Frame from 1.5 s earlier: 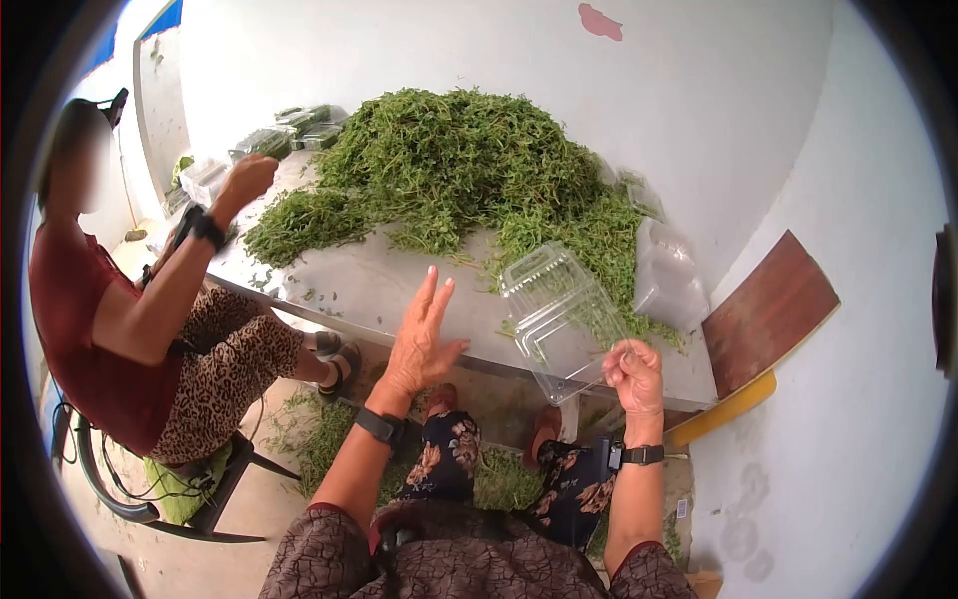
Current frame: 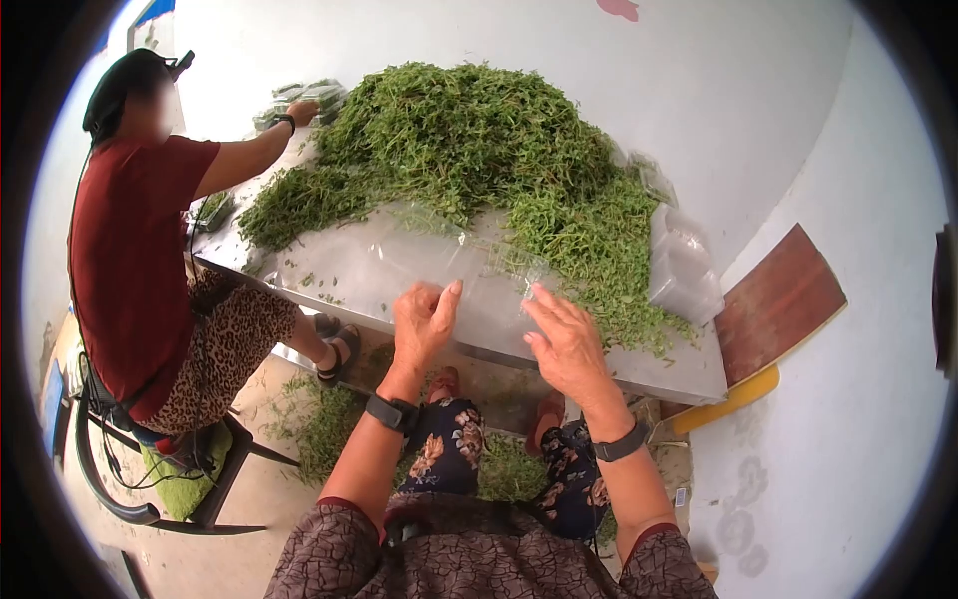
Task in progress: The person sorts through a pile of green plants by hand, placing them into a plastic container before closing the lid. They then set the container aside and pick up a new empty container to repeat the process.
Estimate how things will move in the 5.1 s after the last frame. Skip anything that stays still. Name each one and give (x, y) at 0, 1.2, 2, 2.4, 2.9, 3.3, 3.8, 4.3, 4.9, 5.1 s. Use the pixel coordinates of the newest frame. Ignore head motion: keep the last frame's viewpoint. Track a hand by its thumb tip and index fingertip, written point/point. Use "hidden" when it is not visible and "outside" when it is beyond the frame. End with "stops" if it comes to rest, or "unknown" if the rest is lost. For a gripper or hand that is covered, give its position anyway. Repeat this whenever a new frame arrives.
thin green plant sprig: hidden hidden hidden hidden (612, 306) (623, 311) (602, 297) (560, 303) (538, 413) (532, 419)
left hand: (455, 285)/(443, 309) (498, 423)/(493, 420) (497, 419)/(493, 416) (490, 417)/(489, 414) (487, 314)/(497, 271) (521, 324)/(532, 289) (515, 323)/(531, 283) (506, 325)/(508, 283) (522, 422)/(529, 408) (518, 428)/(522, 421)
right hand: (533, 336)/(531, 302) (566, 247)/(550, 204) (604, 220)/(598, 213) (604, 267)/(609, 250) (613, 302)/(625, 288) (626, 302)/(627, 299) (618, 277)/(614, 279) (559, 323)/(561, 327) (546, 422)/(545, 419) (546, 428)/(544, 417)

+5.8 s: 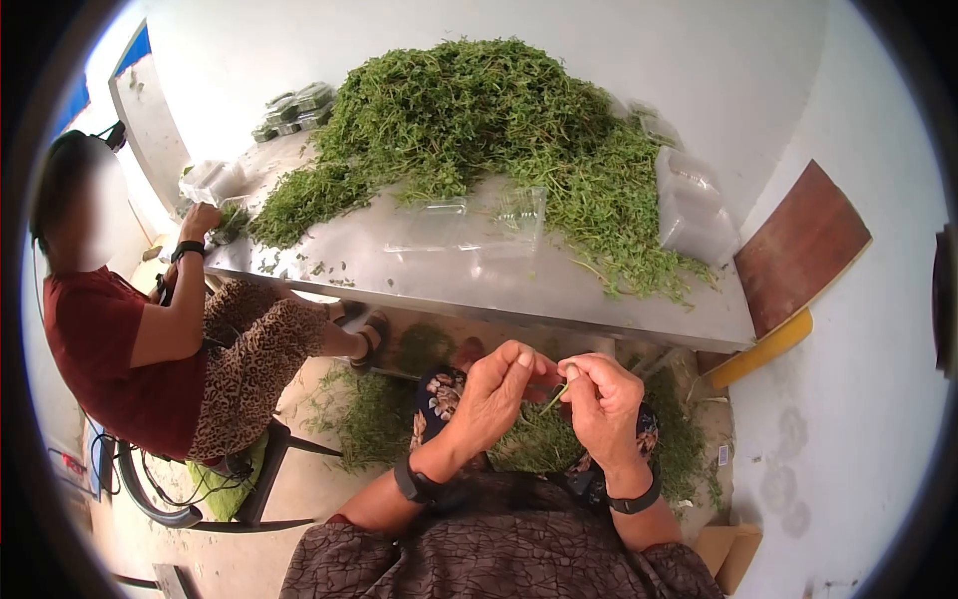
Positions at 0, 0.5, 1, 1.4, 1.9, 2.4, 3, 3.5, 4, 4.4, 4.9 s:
clear plastic clamshell container: (465, 225) (465, 225) (465, 225) (465, 225) (481, 210) (439, 230) (453, 232) stops
thin green plant sprig: (555, 392) (492, 268) hidden hidden hidden hidden hidden hidden hidden hidden hidden
small bunch of leafy greens: hidden hidden hidden hidden hidden hidden hidden (621, 213) (567, 173) (492, 228) (492, 228)
left hand: (535, 356)/(545, 371) (489, 266)/(504, 275) (498, 215)/(484, 190) (503, 273)/(510, 243) (500, 269)/(508, 239) (483, 277)/(503, 239) stops
right hand: (567, 371)/(564, 367) (586, 351)/(587, 346) (599, 351)/(595, 353) (610, 327)/(612, 324) (619, 227)/(631, 201) (584, 213)/(587, 191) (606, 210)/(615, 193) (616, 217)/(614, 208) (565, 156)/(563, 150) (552, 171)/(555, 174) (581, 208)/(594, 181)

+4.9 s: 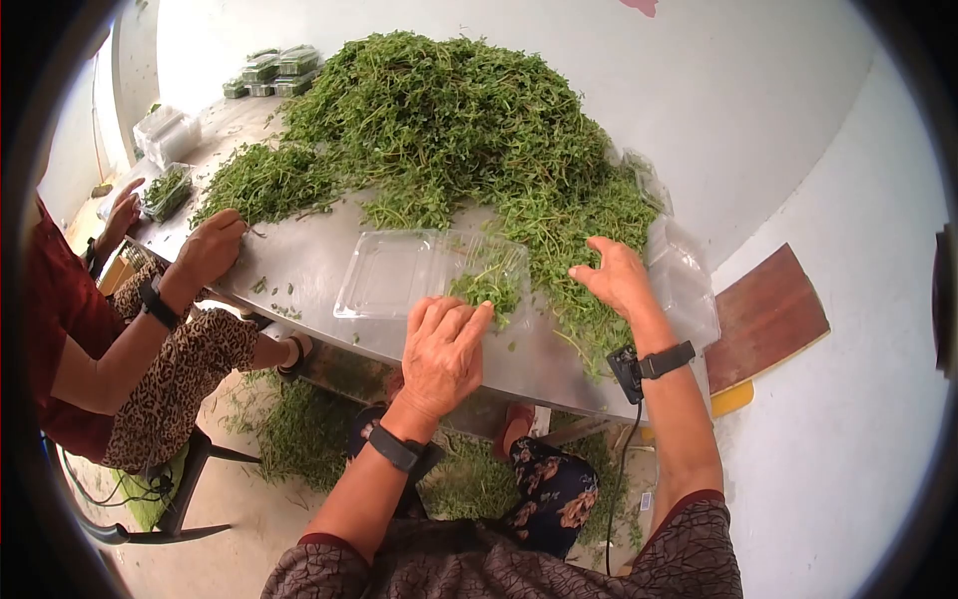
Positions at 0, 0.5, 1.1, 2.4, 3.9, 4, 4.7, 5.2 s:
right hand: (574, 272)/(592, 243) (599, 260)/(598, 254) (576, 304)/(589, 269) (590, 304)/(588, 300) (598, 284)/(605, 286) (604, 280)/(611, 287) (579, 266)/(590, 242) (615, 269)/(622, 269)

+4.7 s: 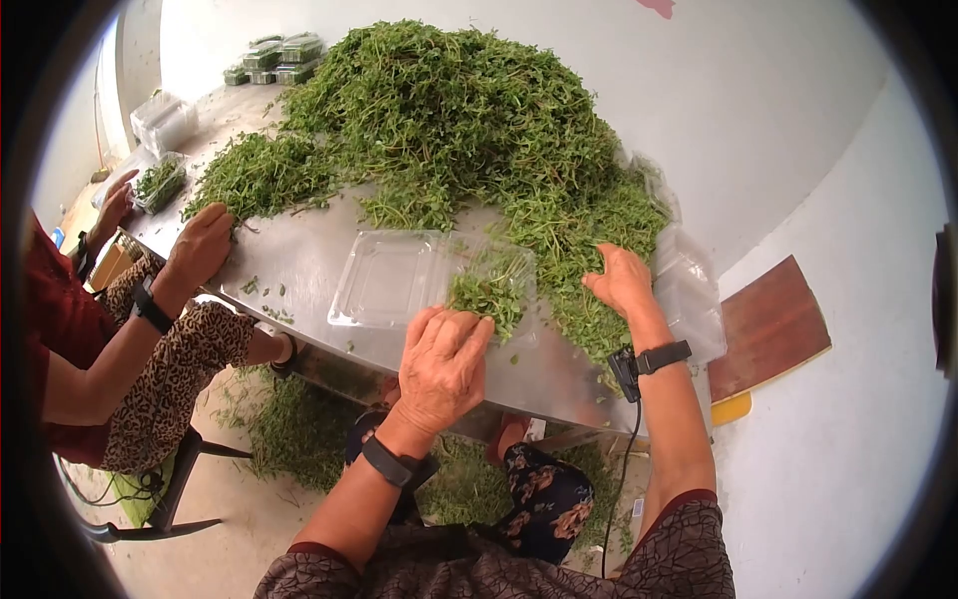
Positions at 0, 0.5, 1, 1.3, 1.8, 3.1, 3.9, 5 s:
clear plastic clamshell container: (434, 285) (434, 284) (433, 292) (428, 287) (430, 287) (446, 290) (467, 302) (468, 306)
small bunch of leafy greens: hidden hidden hidden (606, 305) (545, 283) (499, 295) hidden hidden
left hand: (467, 349)/(493, 322) (467, 348)/(492, 322) (468, 351)/(487, 323) (464, 346)/(481, 327) (466, 347)/(483, 328) (465, 349)/(484, 327) (467, 352)/(483, 339) (501, 348)/(505, 330)
right hand: (587, 273)/(598, 249) (624, 279)/(631, 280) (597, 311)/(603, 295) (606, 292)/(608, 289) (570, 250)/(567, 239) (598, 314)/(599, 304) (581, 379)/(576, 374) (575, 385)/(571, 377)

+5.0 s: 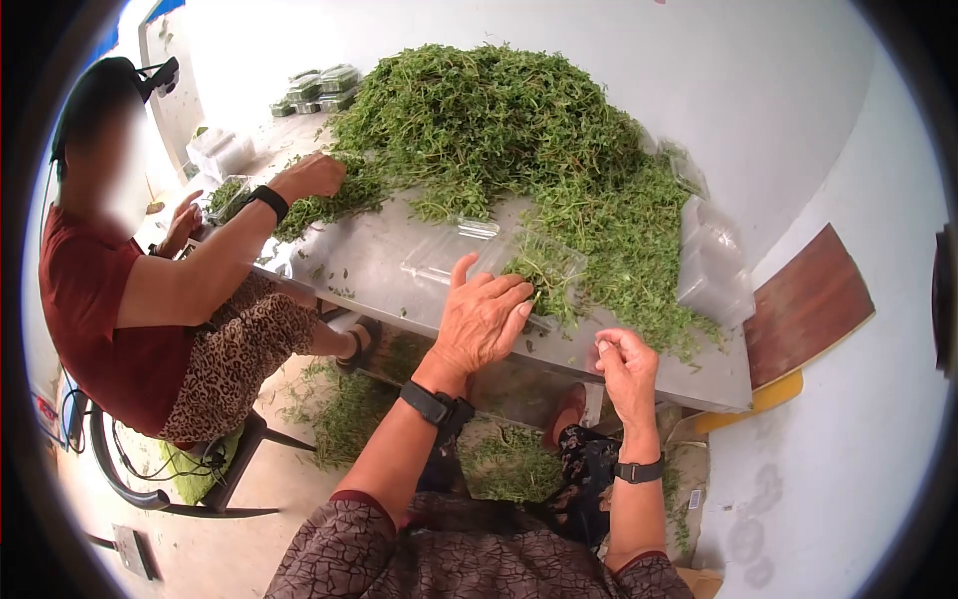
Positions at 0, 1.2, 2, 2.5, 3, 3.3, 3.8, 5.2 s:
thin green plant sprig: hidden (571, 285) (566, 260) (562, 265) (583, 281) (556, 330) (521, 409) (518, 456)
left hand: (526, 303)/(531, 290) (528, 307)/(525, 288) (525, 311)/(523, 292) (524, 311)/(523, 288) (520, 307)/(517, 274) (529, 360)/(525, 299) (507, 422)/(518, 402) (521, 433)/(527, 429)
right hand: (603, 342)/(598, 335) (579, 284)/(577, 275) (594, 251)/(595, 246) (594, 260)/(596, 252) (621, 277)/(626, 272) (586, 341)/(589, 335) (543, 401)/(545, 396) (549, 429)/(550, 424)

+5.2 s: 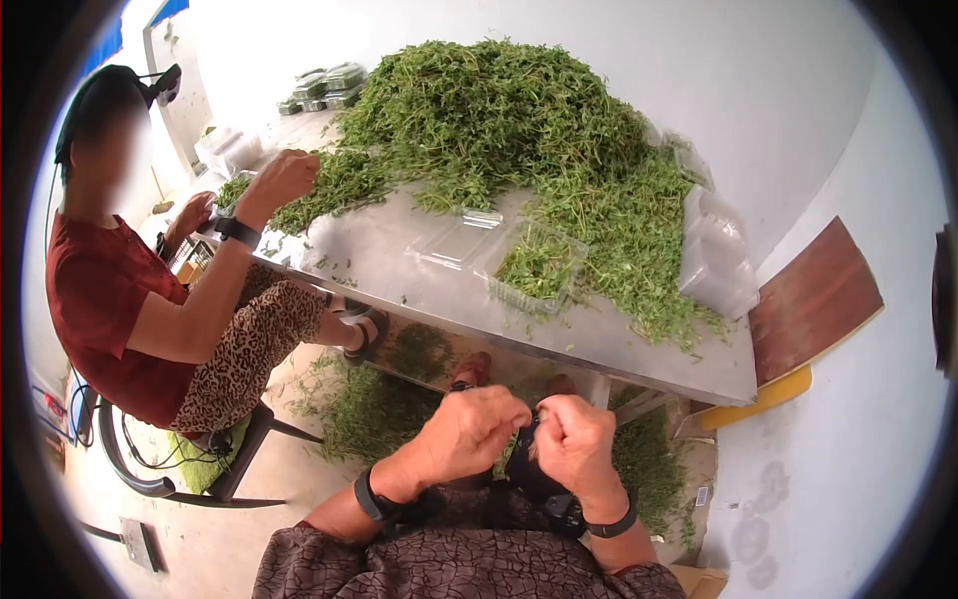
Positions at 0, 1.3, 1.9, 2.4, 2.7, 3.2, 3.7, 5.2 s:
long branching green stem: hidden hidden (579, 257) (586, 222) (605, 194) (577, 190) (599, 230) hidden
left hand: (515, 418)/(521, 415) (511, 281)/(524, 264) (515, 294)/(525, 274) (519, 276)/(530, 244) (523, 270)/(530, 232) (537, 250)/(523, 196) (529, 241)/(543, 243) (539, 278)/(535, 256)
right hand: (545, 416)/(545, 411) (592, 242)/(588, 221) (594, 251)/(591, 246) (625, 217)/(619, 216) (645, 195)/(637, 195) (628, 178)/(616, 174) (631, 198)/(618, 190) (710, 376)/(707, 355)

